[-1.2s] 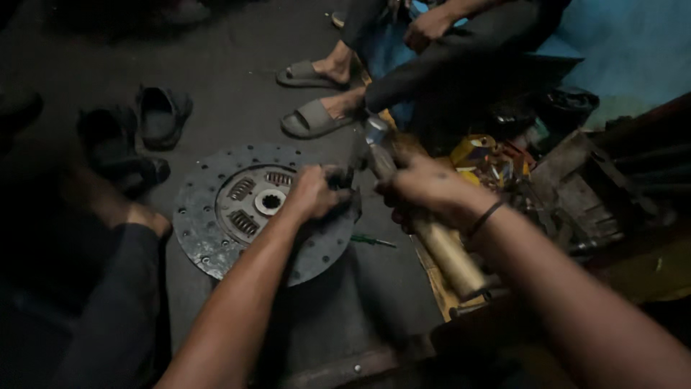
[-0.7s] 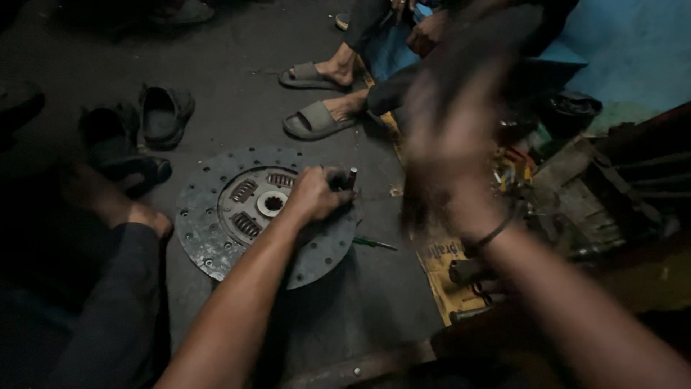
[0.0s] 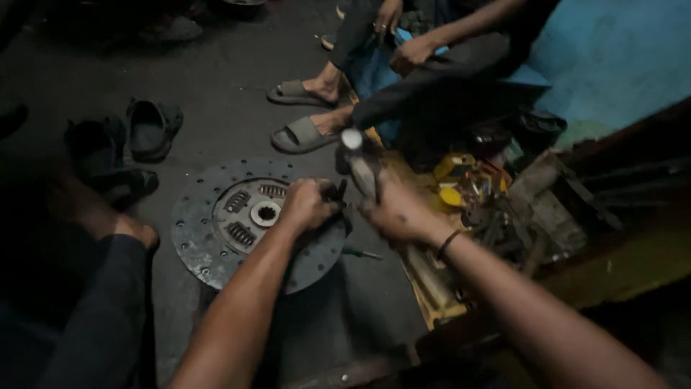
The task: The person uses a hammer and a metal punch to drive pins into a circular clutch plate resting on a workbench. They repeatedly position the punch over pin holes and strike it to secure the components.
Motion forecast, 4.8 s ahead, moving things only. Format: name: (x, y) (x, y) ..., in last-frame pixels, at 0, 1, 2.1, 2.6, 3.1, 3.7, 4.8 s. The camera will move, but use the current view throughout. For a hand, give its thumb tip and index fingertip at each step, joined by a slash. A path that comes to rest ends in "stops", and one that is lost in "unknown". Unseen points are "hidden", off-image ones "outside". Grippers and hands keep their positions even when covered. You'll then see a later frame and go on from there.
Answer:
wooden-handled hammer: (387, 211) (493, 41) (426, 190) (408, 228) (387, 196) (385, 229) (434, 138)
right hand: (345, 185)/(363, 135) outside (406, 148)/(398, 151) (384, 187)/(375, 214) (370, 158)/(381, 138) (374, 183)/(368, 199) (414, 139)/(418, 116)

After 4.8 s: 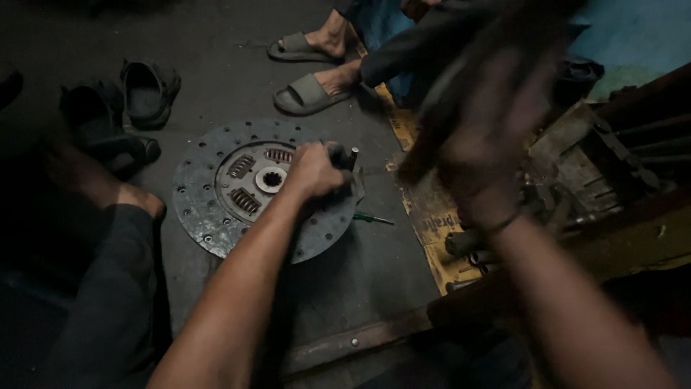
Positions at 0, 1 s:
wooden-handled hammer: (464, 81) (433, 216)
left hand: (349, 174)/(341, 154) (329, 141)/(307, 112)
right hand: (441, 82)/(445, 55) (407, 160)/(403, 193)

